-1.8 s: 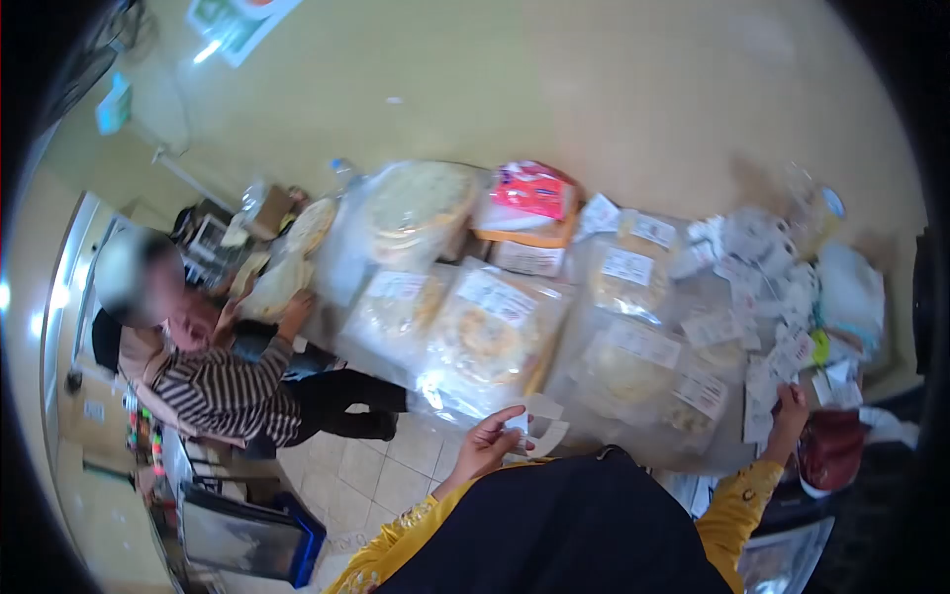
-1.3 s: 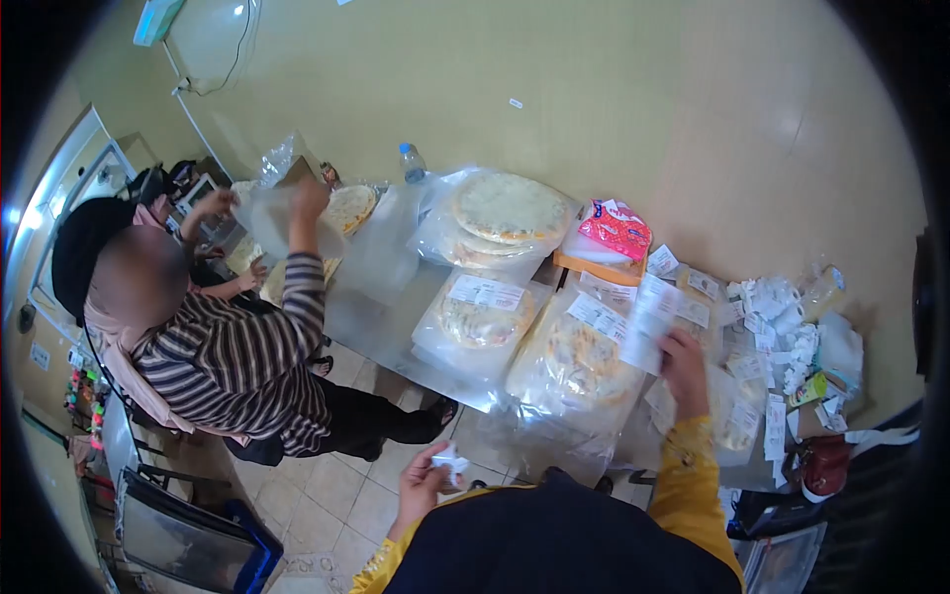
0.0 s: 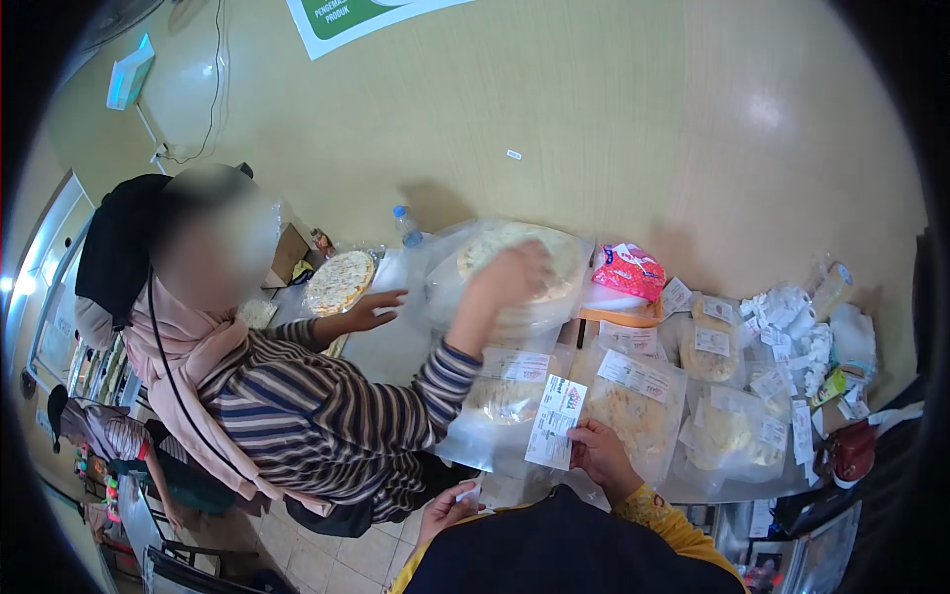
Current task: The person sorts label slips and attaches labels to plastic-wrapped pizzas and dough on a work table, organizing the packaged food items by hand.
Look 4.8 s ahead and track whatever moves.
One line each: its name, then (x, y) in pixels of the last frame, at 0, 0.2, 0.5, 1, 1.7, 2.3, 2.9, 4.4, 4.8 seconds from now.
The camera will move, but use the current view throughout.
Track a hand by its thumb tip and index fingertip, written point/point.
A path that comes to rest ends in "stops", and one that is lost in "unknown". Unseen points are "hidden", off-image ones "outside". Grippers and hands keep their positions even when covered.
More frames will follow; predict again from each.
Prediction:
white printed label slip: (557, 422) (530, 397) (495, 333) (524, 276) (511, 245) stops
beef pizza label slip: hidden hidden hidden hidden hidden hidden (805, 423) (716, 411) (587, 451)
narrow sticker backing strip: (490, 492) (480, 481) (449, 465) (393, 441) (402, 431) (512, 450) (654, 471) (678, 476) (612, 501)
left hand: (465, 498)/(473, 486) (460, 490)/(467, 477) (430, 467)/(437, 456) (389, 440)/(397, 429) (395, 437)/(405, 421) (509, 451)/(517, 429) (657, 463)/(649, 446) (679, 460)/(680, 438) (585, 460)/(610, 456)
right hand: (572, 431)/(571, 432) (547, 410)/(548, 411) (507, 345)/(509, 347) (522, 279)/(523, 280) (495, 276)/(491, 278) (736, 421)/(735, 416) (800, 444)/(811, 442) (737, 411)/(730, 403) (653, 441)/(660, 430)

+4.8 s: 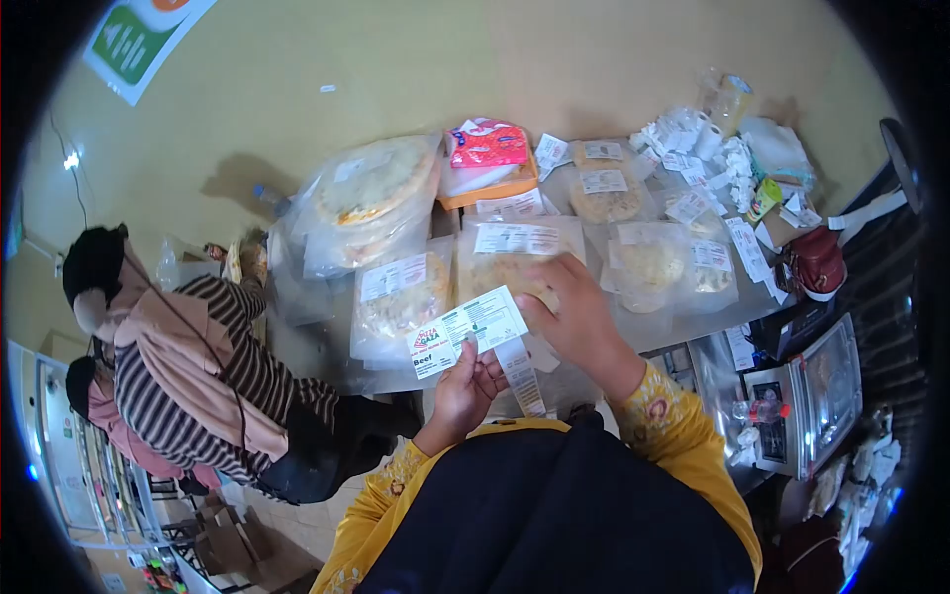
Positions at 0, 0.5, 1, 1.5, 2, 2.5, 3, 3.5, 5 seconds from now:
beef pizza label slip: (466, 331) (397, 371) (390, 368) (402, 376) (424, 370) (436, 370) (517, 328) (558, 313) (530, 328)
narrow sticker backing strip: (520, 377) (460, 420) (452, 421) (462, 417) (464, 415) (479, 410) (555, 369) hidden hidden
left hand: (465, 342)/(498, 329) (397, 380)/(425, 365) (394, 380)/(419, 368) (398, 375)/(436, 370) (416, 371)/(454, 370) (416, 371)/(457, 367) (492, 326)/(534, 327) (552, 309)/(555, 335) (520, 331)/(539, 332)
right hand: (523, 294)/(526, 278) (452, 405)/(440, 396) (442, 407)/(434, 404) (429, 386)/(433, 379) (441, 389)/(442, 387) (477, 380)/(493, 352) (748, 281)/(751, 277) (750, 266)/(766, 267) (725, 242)/(733, 243)

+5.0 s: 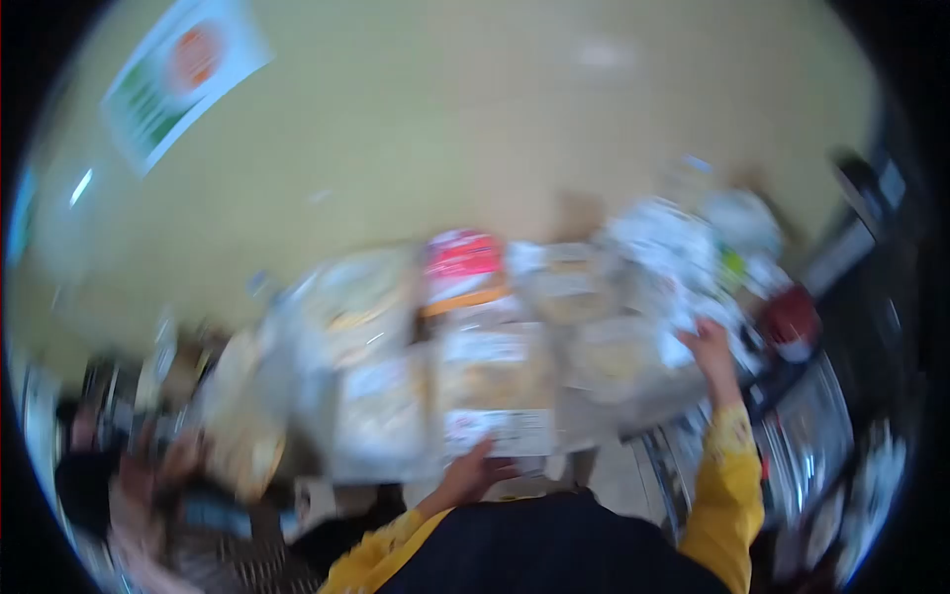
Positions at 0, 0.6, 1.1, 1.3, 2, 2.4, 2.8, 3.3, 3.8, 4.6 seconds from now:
beef pizza label slip: (497, 434) (379, 496) hidden hidden hidden hidden hidden hidden hidden hidden
beef pizza label slip: hidden (429, 462) (373, 477) (370, 469) (387, 457) (401, 458) (404, 460) (391, 464) (393, 477) (404, 486)
narrow sticker backing strip: hidden hidden (377, 518) (379, 507) (378, 497) (385, 511) (379, 512) (384, 512) (410, 518) hidden
left hand: (488, 437)/(506, 436) (393, 503)/(402, 489) (331, 495)/(353, 483) (331, 488)/(353, 476) (342, 479)/(364, 468) (350, 480)/(369, 467) (351, 482)/(367, 469) (349, 481)/(368, 469) (366, 490)/(381, 474) (379, 497)/(397, 485)
right hand: (679, 335)/(686, 335) (389, 494)/(398, 486) (355, 484)/(351, 467) (376, 501)/(376, 490) (388, 491)/(380, 480) (388, 491)/(377, 482) (393, 493)/(380, 481) (396, 495)/(393, 492) (380, 497)/(380, 494) (392, 505)/(390, 476)

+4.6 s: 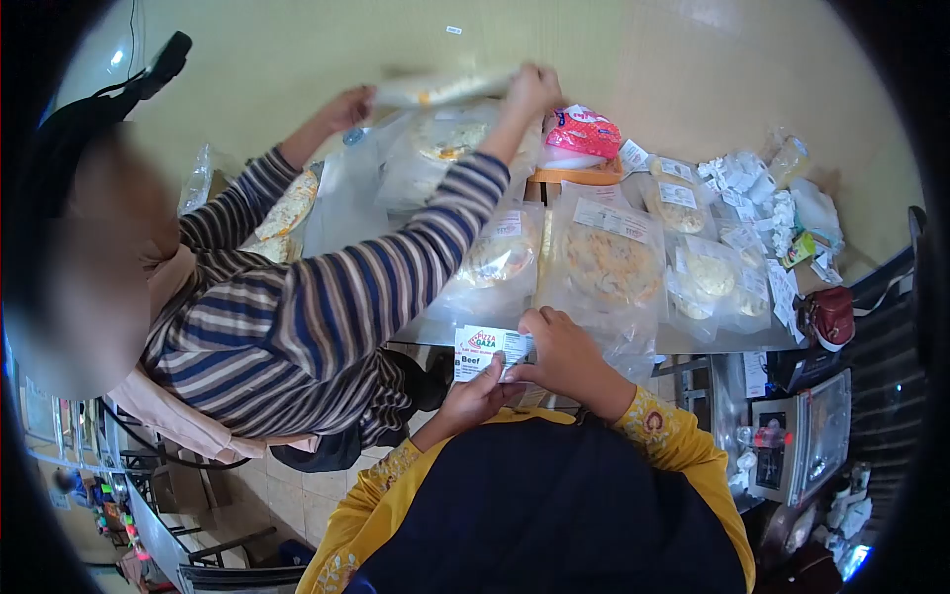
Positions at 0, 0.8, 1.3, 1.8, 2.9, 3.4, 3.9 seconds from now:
beef pizza label slip: hidden (510, 334) (551, 305) (648, 300) (802, 284) (768, 239) (734, 203)
beef pizza label slip: (497, 353) (527, 324) (574, 290) (668, 295) (812, 291) (779, 239) (745, 197)
left hand: (495, 357)/(513, 345) (509, 348)/(525, 343) (554, 322)/(561, 319) (658, 317)/(659, 314) (772, 288)/(767, 281) (701, 277)/(698, 268) (545, 253)/(547, 247)
right hand: (518, 368)/(528, 328) (554, 335)/(549, 319) (596, 310)/(596, 303) (678, 311)/(680, 303) (808, 304)/(806, 295) (784, 237)/(786, 230) (746, 208)/(748, 191)

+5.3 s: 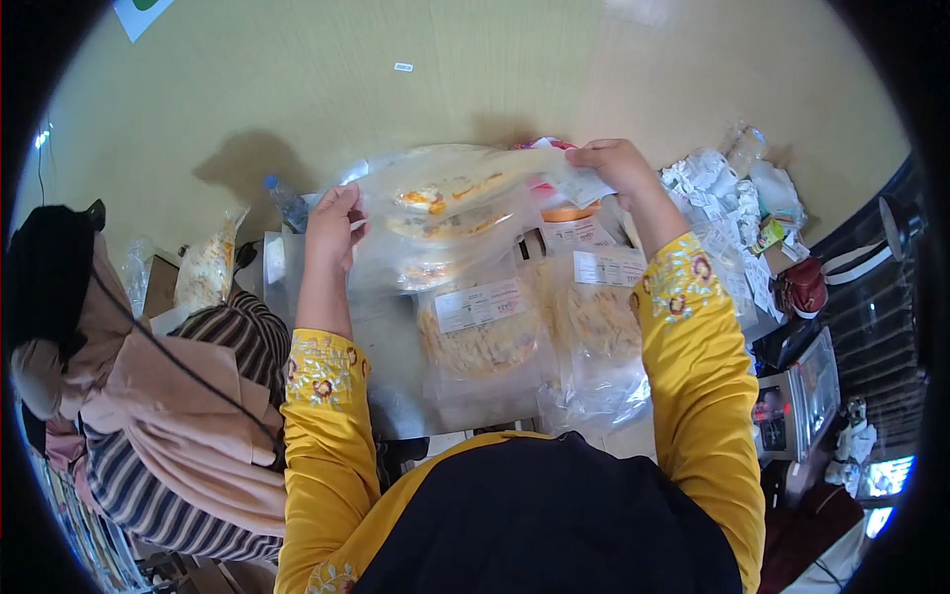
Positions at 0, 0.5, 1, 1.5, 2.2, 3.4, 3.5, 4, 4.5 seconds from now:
white printed label slip: hidden (470, 171) (470, 171) (470, 171) (438, 164) hidden hidden (865, 383) (862, 377)
beef pizza label slip: (579, 184) (699, 350) (679, 318) (657, 284) hidden hidden (857, 406) (828, 445) (825, 449)
beef pizza label slip: (588, 181) (716, 348) (704, 314) (689, 278) hidden hidden (868, 415) (841, 443) (839, 445)
bagged white cheese pizza: (450, 224) (450, 224) (450, 224) (450, 224) (443, 182) (853, 335) (871, 362) (851, 396) (849, 389)
bagged orange-speckled pizza: (453, 181) (588, 309) (574, 303) stops
left hand: (354, 187)/(356, 199) (530, 366)/(528, 368) (537, 393)/(534, 394) (444, 316)/(432, 305) (380, 221)/(368, 238) (797, 222)/(797, 237) (846, 272)/(842, 285) (819, 355)/(817, 359) (810, 366)/(808, 370)
right hand: (569, 152)/(570, 160) (693, 326)/(693, 326) (690, 358)/(689, 355) (675, 303)/(670, 288) (518, 206)/(537, 212) (851, 355)/(846, 360) (869, 383)/(864, 390) (833, 441)/(828, 450) (830, 446)/(825, 453)

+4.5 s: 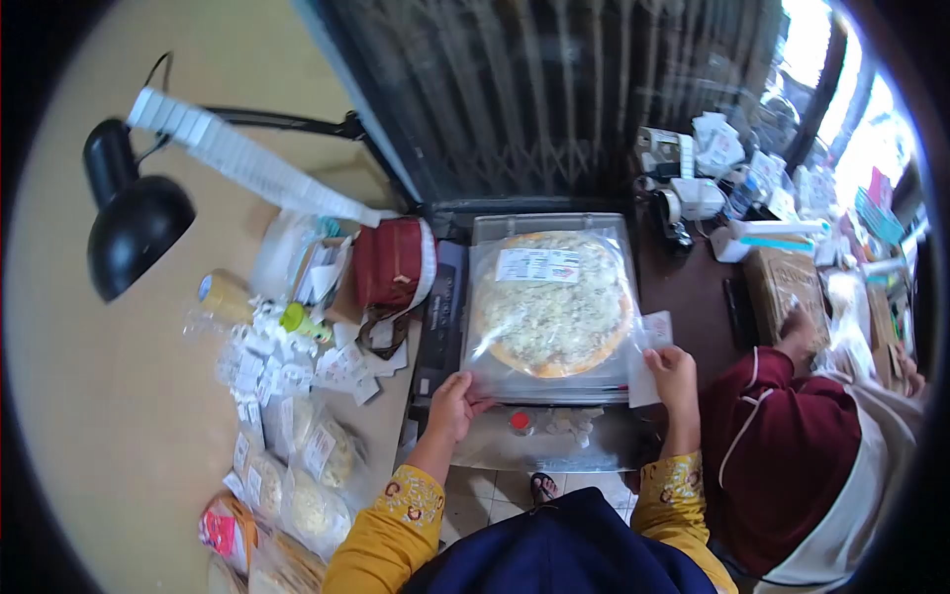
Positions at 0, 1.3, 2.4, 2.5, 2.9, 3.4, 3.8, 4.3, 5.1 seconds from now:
beef pizza label slip: (647, 364) outside hidden hidden outside outside outside hidden hidden
beef pizza label slip: (655, 349) outside outside outside outside outside hidden hidden hidden
bagged white cheese pizza: (551, 304) (544, 327) stops
left hand: (466, 375)/(475, 373) outside outside outside outside outside outside unknown
right hand: (649, 354)/(656, 359) outside outside outside outside (233, 577)/(241, 579) (194, 592)/outside unknown

